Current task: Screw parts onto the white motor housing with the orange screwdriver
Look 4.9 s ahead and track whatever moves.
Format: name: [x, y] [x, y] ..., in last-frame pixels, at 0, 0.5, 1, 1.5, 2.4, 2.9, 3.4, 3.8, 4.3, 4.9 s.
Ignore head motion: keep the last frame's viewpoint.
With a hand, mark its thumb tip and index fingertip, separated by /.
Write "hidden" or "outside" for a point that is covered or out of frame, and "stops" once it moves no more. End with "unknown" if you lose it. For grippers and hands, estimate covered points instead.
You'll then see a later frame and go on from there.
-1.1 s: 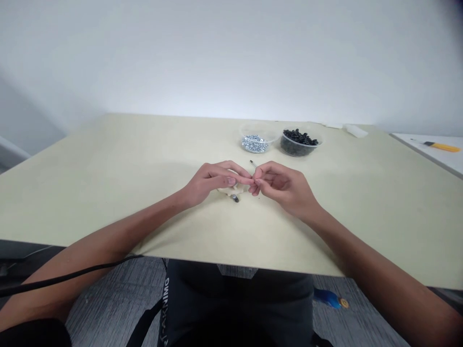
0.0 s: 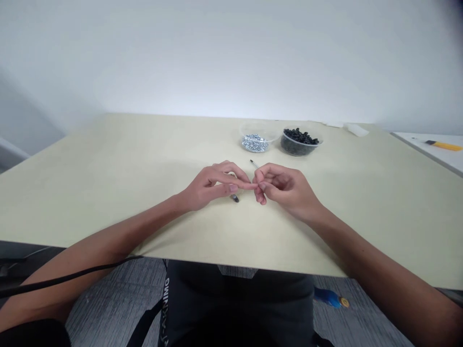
left hand: [240, 189]/[256, 186] [240, 196]/[260, 194] [238, 199]/[258, 196] [237, 182]/[251, 185] [230, 184]/[252, 184] [233, 187]/[251, 187] [232, 186]/[251, 186] [232, 189]/[253, 192] [234, 194]/[254, 194] [235, 194]/[254, 191]
right hand: [257, 186]/[259, 187] [259, 191]/[258, 190] [256, 187]/[257, 187] [254, 190]/[255, 187] [260, 180]/[258, 175] [258, 179]/[258, 178] [259, 177]/[256, 178] [259, 183]/[257, 182] [259, 184]/[258, 183] [263, 184]/[262, 181]

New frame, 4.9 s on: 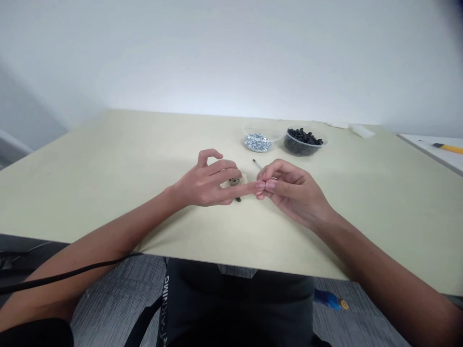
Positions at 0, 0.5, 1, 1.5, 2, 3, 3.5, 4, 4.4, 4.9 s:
left hand: [238, 194]/[257, 191] [237, 188]/[257, 190] [239, 184]/[258, 186] [255, 180]/[251, 179] [251, 174]/[250, 177] stops
right hand: [267, 184]/[266, 181] [268, 186]/[266, 181] [264, 185]/[258, 183] [258, 179]/[256, 178] [255, 174]/[254, 177] stops

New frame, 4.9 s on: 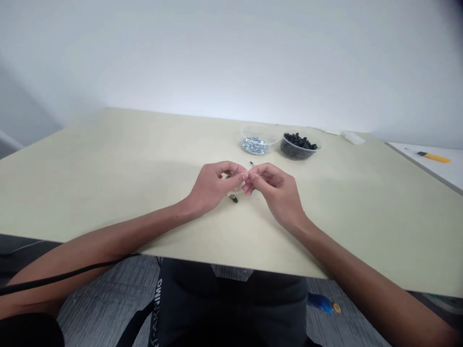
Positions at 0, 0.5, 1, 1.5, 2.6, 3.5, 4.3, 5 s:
left hand: [247, 174]/[247, 179] [246, 172]/[245, 176] [245, 175]/[246, 177] [247, 176]/[246, 182] [234, 197]/[238, 201] [228, 170]/[226, 178] [230, 163]/[232, 169] [230, 166]/[234, 166]
right hand: [251, 174]/[250, 178] [250, 174]/[249, 176] [249, 175]/[249, 178] [249, 177]/[249, 179] [249, 188]/[250, 187] [236, 165]/[244, 165] [240, 163]/[248, 165] [237, 162]/[241, 160]

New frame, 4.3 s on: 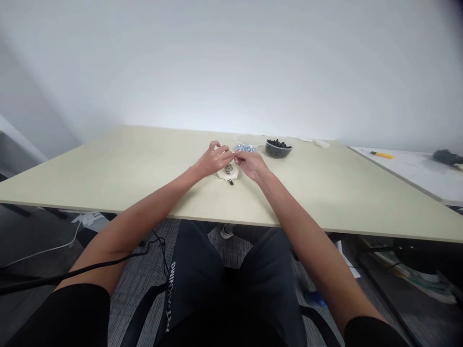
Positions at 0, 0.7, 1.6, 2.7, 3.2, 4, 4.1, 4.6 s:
orange and black screwdriver: [242, 149] [242, 149] [242, 149] [298, 148] [259, 151] [225, 151] [225, 152] [230, 153]
white motor housing: [229, 173] [229, 173] [229, 173] [227, 170] [226, 170] [214, 158] [214, 159] [219, 163]
left hand: [228, 156]/[229, 161] [228, 158]/[231, 160] [229, 160]/[232, 161] [227, 168]/[223, 166] [228, 168]/[224, 168] [209, 153]/[210, 164] [210, 153]/[211, 165] [214, 153]/[215, 166]
right hand: [234, 154]/[240, 155] [232, 153]/[235, 153] [235, 156]/[238, 156] [310, 127]/[307, 130] [267, 128]/[265, 137] [219, 156]/[222, 158] [219, 158]/[223, 159] [223, 160]/[225, 159]

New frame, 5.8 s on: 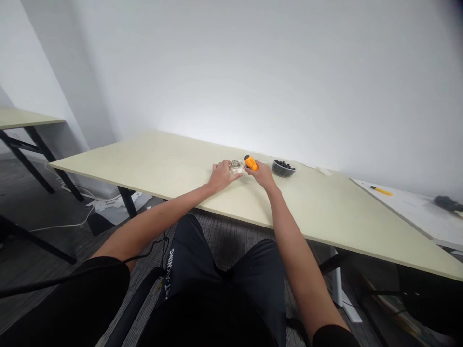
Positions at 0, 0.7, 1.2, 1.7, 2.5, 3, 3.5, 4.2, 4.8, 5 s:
orange and black screwdriver: [250, 164] [250, 164] [250, 166] [251, 166] [245, 168] [248, 165] [255, 165] [267, 166] stops
left hand: [241, 174]/[232, 166] [242, 173]/[232, 168] [242, 173]/[232, 169] [241, 179]/[233, 171] [239, 179]/[235, 170] [239, 178]/[233, 169] [238, 177]/[230, 170] [237, 172]/[228, 168] [230, 169]/[229, 170] [230, 170]/[229, 170]

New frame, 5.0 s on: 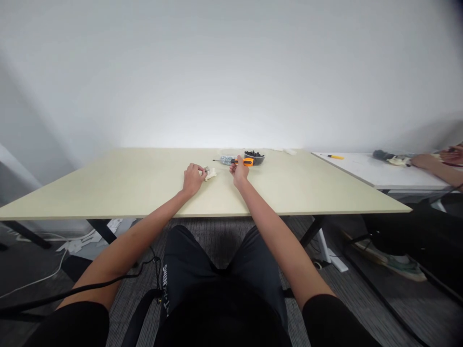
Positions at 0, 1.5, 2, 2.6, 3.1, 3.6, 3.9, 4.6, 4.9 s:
orange and black screwdriver: [236, 161] [315, 153] [309, 151] [301, 149] [227, 167] [227, 172] [230, 175] [229, 172] [234, 162]
right hand: [239, 156]/[237, 161] [302, 151]/[309, 154] unknown

